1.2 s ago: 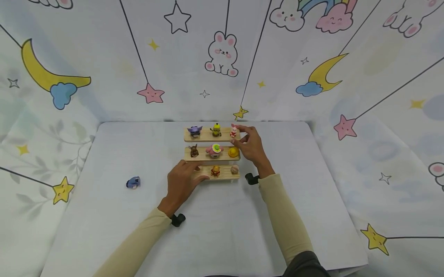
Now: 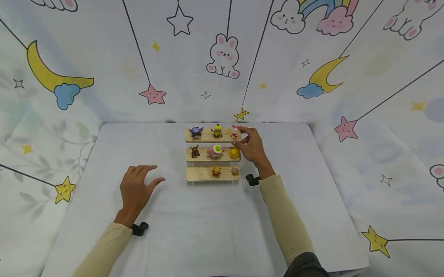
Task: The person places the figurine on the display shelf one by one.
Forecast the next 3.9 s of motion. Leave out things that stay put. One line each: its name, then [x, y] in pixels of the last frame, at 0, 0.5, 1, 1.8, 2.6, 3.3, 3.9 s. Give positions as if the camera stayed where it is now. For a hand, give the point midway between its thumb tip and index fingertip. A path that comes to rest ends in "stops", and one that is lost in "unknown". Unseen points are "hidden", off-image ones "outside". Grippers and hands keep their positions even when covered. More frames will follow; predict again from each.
blue donkey figurine: [134, 183] [134, 183] [135, 181] [149, 173] [179, 169] [193, 172] [195, 173]
left hand: [160, 174] [140, 179] [139, 182] [152, 173] [183, 169] [198, 171] [200, 173]

